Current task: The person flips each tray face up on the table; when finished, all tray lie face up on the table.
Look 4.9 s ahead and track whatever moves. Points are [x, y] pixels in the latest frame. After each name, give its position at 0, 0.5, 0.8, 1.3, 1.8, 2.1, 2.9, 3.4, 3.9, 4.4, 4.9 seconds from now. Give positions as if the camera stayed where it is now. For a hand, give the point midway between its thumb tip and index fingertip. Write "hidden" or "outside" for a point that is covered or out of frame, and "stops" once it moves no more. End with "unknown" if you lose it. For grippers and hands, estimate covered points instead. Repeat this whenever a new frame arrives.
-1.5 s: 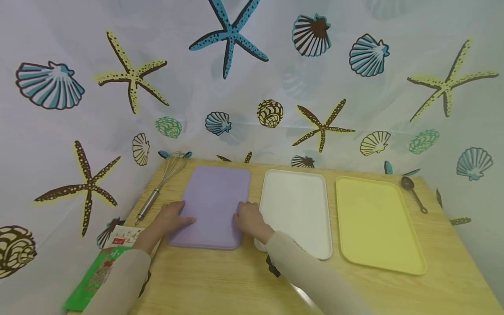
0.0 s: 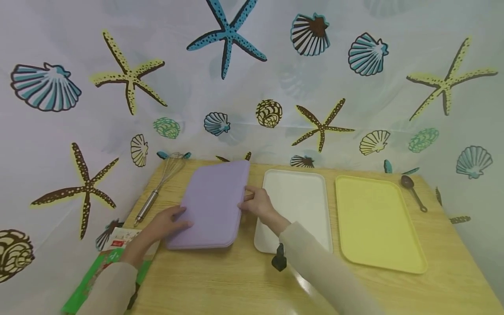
purple tray: [212, 205] [215, 203] [215, 202] [215, 200] [215, 198] [216, 198] [223, 192] [224, 195] [224, 199] [216, 198] [210, 198]
left hand: [182, 209] [186, 218] [186, 225] [188, 227] [189, 229] [190, 228] [204, 211] [208, 208] [203, 207] [189, 205] [174, 201]
right hand: [230, 192] [232, 188] [230, 186] [229, 182] [226, 178] [224, 176] [219, 168] [215, 166] [209, 167] [227, 200] [228, 207]

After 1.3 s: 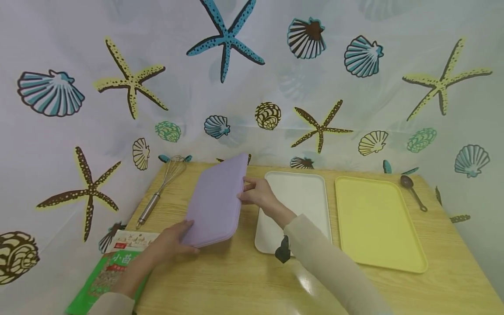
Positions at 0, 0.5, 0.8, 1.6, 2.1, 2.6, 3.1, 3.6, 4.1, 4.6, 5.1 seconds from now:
purple tray: [216, 201] [216, 200] [216, 199] [223, 193] [224, 196] [223, 200] [217, 199] [210, 199] [207, 204] [209, 208] [209, 211]
left hand: [189, 228] [190, 230] [191, 229] [205, 212] [208, 209] [203, 208] [189, 206] [175, 202] [165, 204] stops
right hand: [229, 184] [226, 180] [224, 178] [219, 169] [215, 168] [209, 169] [227, 201] [228, 209] [231, 210] [235, 209] [236, 208]

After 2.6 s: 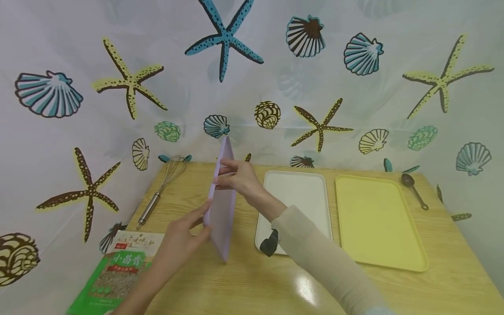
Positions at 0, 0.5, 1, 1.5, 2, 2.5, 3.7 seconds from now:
purple tray: [223, 199] [216, 199] [210, 199] [207, 204] [209, 207] [209, 211] hidden
left hand: [203, 208] [189, 207] [174, 203] [164, 204] [166, 199] [168, 201] unknown
right hand: [209, 169] [227, 201] [228, 208] [231, 210] [234, 209] [236, 208] unknown

